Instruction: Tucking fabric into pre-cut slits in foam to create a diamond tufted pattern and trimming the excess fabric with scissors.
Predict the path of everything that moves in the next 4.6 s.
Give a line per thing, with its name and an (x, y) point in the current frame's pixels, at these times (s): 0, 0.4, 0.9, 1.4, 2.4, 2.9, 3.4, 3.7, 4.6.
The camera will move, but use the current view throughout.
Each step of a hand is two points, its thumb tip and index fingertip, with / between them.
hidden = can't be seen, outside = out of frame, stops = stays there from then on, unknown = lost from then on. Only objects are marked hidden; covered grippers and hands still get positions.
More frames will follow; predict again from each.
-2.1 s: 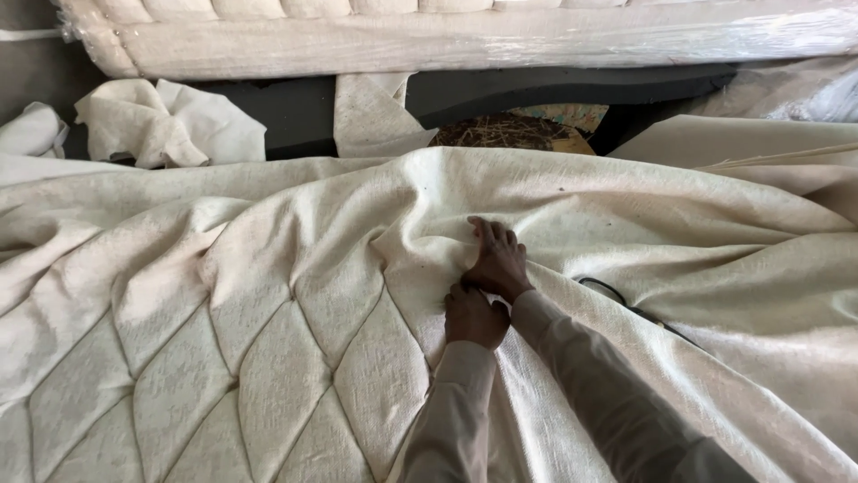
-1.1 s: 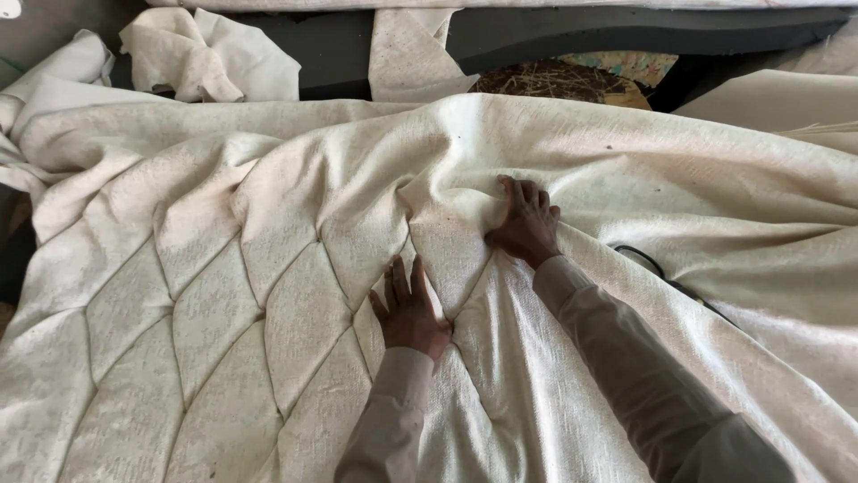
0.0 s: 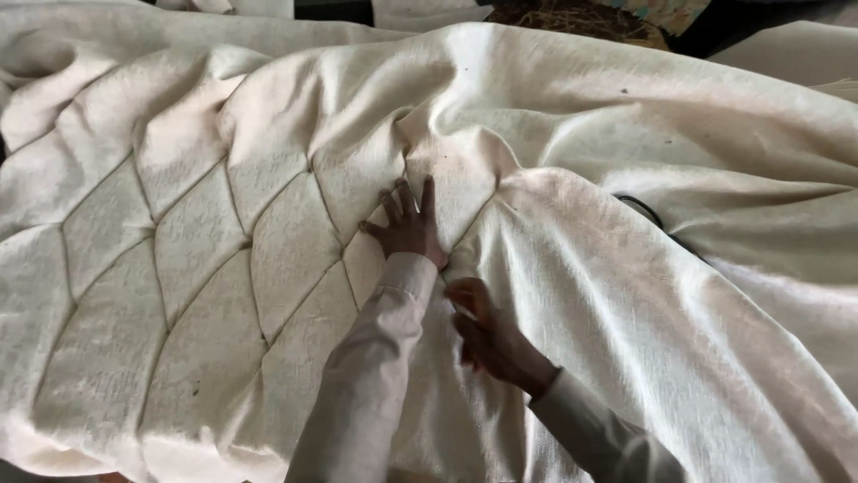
large cream upholstery fabric: (493, 195) (495, 191) (504, 181) (503, 184) (484, 189) (490, 183) (501, 162) (498, 173) (505, 202)
black-handled tailor scissors: (670, 235) (670, 235) (670, 235) (669, 221) (510, 176) (548, 134) (578, 89) (667, 201) (631, 272)
left hand: (436, 253)/(430, 178) (451, 254)/(427, 176) (438, 259)/(429, 176) (448, 246)/(429, 179) (442, 253)/(428, 179) (432, 258)/(429, 176) (439, 258)/(431, 179) (452, 227)/(452, 189) (489, 224)/(497, 195)
right hand: (461, 315)/(453, 288) (460, 374)/(471, 353) (554, 360)/(542, 340) (646, 231)/(657, 218) (517, 130)/(526, 128) (556, 92)/(570, 73) (602, 33)/(608, 36) (640, 161)/(652, 164) (588, 286)/(616, 248)

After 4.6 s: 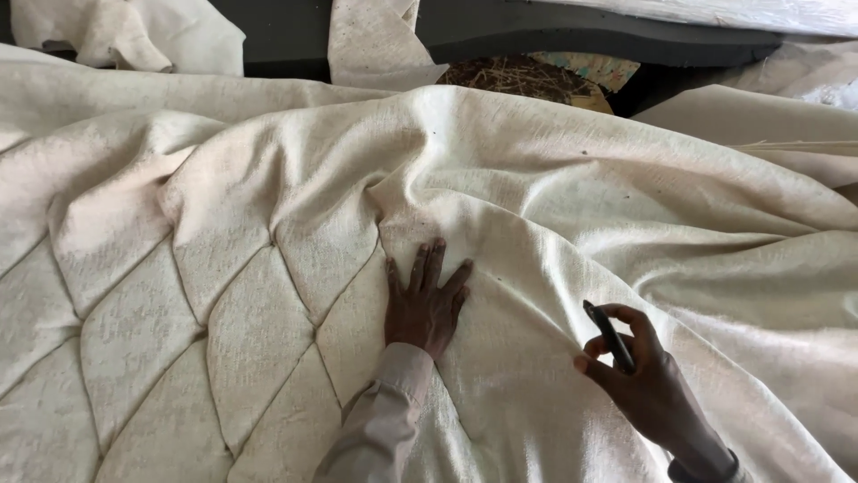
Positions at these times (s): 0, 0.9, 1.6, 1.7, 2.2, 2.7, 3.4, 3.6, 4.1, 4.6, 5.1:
large cream upholstery fabric: (480, 268) (478, 251) (474, 258) (474, 250) (479, 245) (484, 254) (476, 243) (472, 244) (474, 257) stops
black-handled tailor scissors: (619, 349) (666, 421) (655, 410) (654, 408) (647, 401) stops
left hand: (465, 292)/(471, 261) (567, 359)/(530, 296) (493, 337)/(453, 302) (503, 322)/(462, 289) (501, 273)/(474, 252) (475, 281)/(473, 276) (468, 289)/(466, 287) (463, 274)/(471, 268) (480, 279)/(476, 253) (457, 372)/(448, 335) (481, 329)/(460, 298)
right hand: (577, 360)/(596, 317) (629, 430)/(652, 365) (476, 242)/(478, 228) (478, 232)/(481, 216) (508, 181)/(525, 176) (515, 230)/(508, 226) (589, 76)/(594, 80) (617, 28)/outside (449, 220)/(442, 195) (460, 235)/(461, 184) (457, 234)/(468, 177)

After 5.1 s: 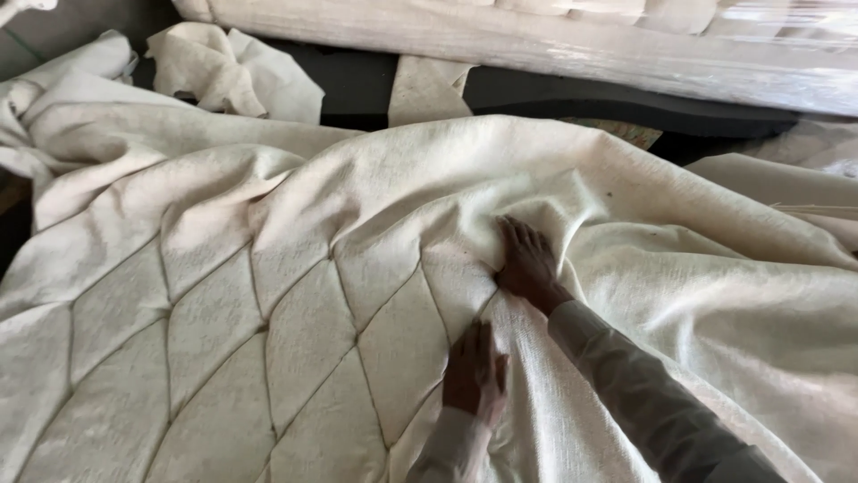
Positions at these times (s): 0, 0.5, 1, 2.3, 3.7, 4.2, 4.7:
large cream upholstery fabric: (499, 284) (496, 289) (483, 301) (498, 305) (499, 290) (500, 288) (512, 294)
left hand: (503, 352)/(486, 322) (448, 456)/(440, 422) (420, 469)/(417, 441) outside (461, 418)/(447, 389) (463, 403)/(436, 373) (437, 457)/(408, 419)
right hand: (487, 268)/(500, 219) (495, 272)/(496, 219) (444, 367)/(440, 319) (445, 364)/(450, 307) (448, 361)/(445, 307) stops

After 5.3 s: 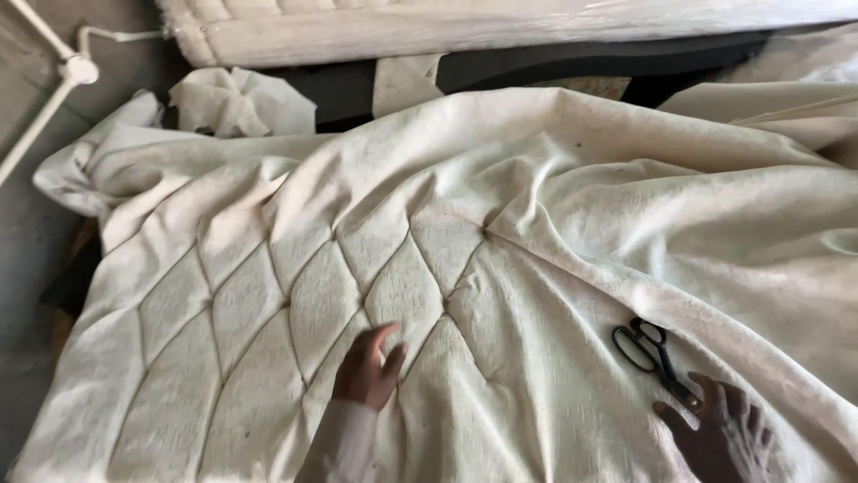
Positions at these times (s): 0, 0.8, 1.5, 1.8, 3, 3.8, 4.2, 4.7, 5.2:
large cream upholstery fabric: (485, 232) (460, 232) (468, 232) (463, 230) (468, 235) (441, 231) (427, 236) (448, 239) (452, 239)
black-handled tailor scissors: (669, 380) (669, 380) (465, 404) (469, 391) (438, 426) outside outside (395, 478) outside
left hand: (404, 344)/(398, 328) (438, 305)/(435, 254) (445, 306)/(455, 241) (441, 303)/(451, 241) (445, 310)/(454, 242) (402, 353)/(411, 307) (372, 411)/(388, 401) (371, 444)/(390, 435) (400, 482)/(404, 458)
right hand: (657, 407)/(680, 378) (595, 392)/(605, 373) (412, 328)/(419, 348) (415, 330)/(420, 349) (406, 348)/(404, 372) (390, 470)/outside outside/(384, 452) (367, 458)/(371, 468) outside

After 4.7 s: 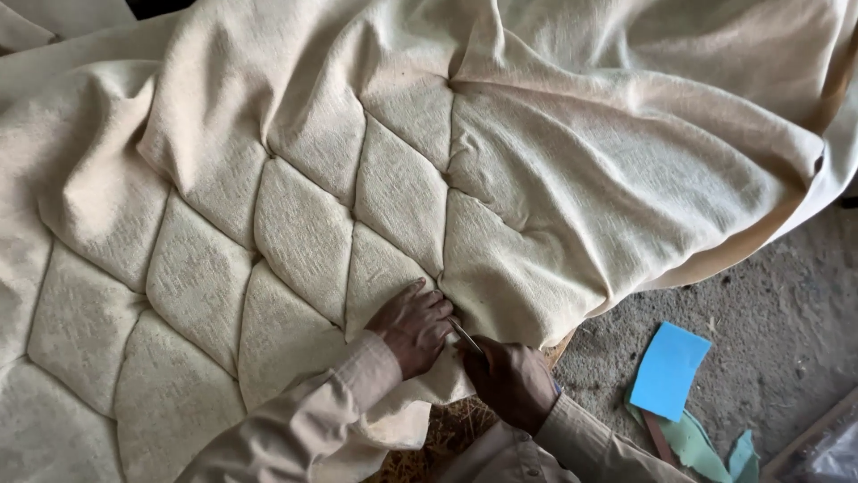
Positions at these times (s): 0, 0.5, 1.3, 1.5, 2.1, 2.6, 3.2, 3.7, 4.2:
large cream upholstery fabric: (449, 83) (451, 82) (457, 93) (454, 91) (443, 102) (444, 100) (461, 91) (477, 82) (472, 53)
black-handled tailor scissors: (483, 354) (621, 423) (591, 421) (535, 395) (503, 349) (542, 424) (612, 436) (669, 364) (482, 257)
left hand: (446, 340)/(452, 324) (483, 357)/(472, 336) (502, 383)/(494, 372) (496, 379)/(492, 368) (491, 398)/(498, 384) (452, 261)/(442, 224) (515, 379)/(514, 333) (535, 401)/(538, 376) (437, 332)/(438, 305)
right hand: (465, 349)/(468, 357) (571, 392)/(562, 377) (534, 359)/(527, 373) (483, 335)/(484, 350) (468, 337)/(480, 333) (501, 383)/(496, 371) (602, 447)/(612, 446) (647, 372)/(610, 366) (587, 306)/(565, 284)

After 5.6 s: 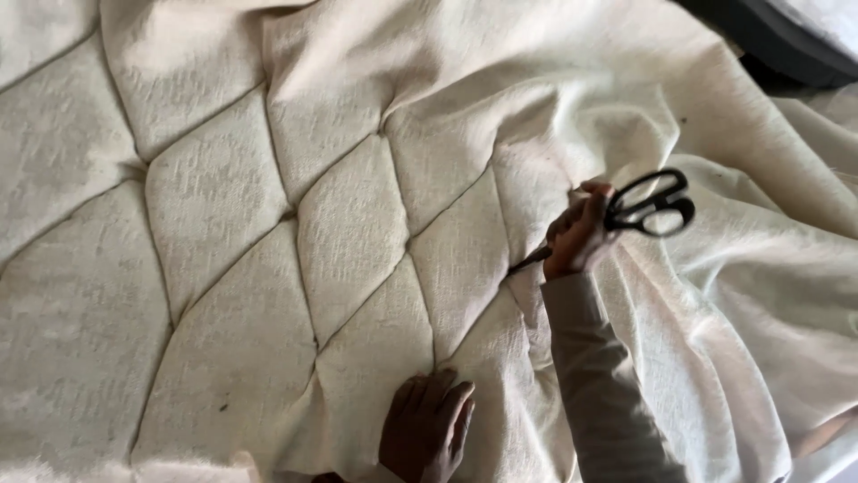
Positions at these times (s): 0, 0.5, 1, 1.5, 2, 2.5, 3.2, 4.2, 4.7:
large cream upholstery fabric: (568, 195) (581, 201) (590, 215) (654, 267) (668, 269) (625, 234) (639, 243) (623, 226) (640, 245)
black-handled tailor scissors: (597, 225) (603, 375) outside (732, 392) (727, 386) (742, 398) stops
left hand: (471, 398)/(472, 380) (517, 282)/(525, 240) (521, 293)/(532, 249) outside/(575, 436) (566, 425)/(568, 398) (555, 418)/(555, 395) (572, 403)/(564, 399) (549, 407)/(550, 380) (595, 452)/(589, 453)
right hand: (607, 187)/(582, 196) (611, 361)/(580, 358) (738, 480)/(713, 463) (703, 383)/(730, 364) (702, 384)/(716, 355) (673, 414)/(667, 391) (600, 399)/(588, 393) (587, 370)/(570, 351) (552, 371)/(552, 324)

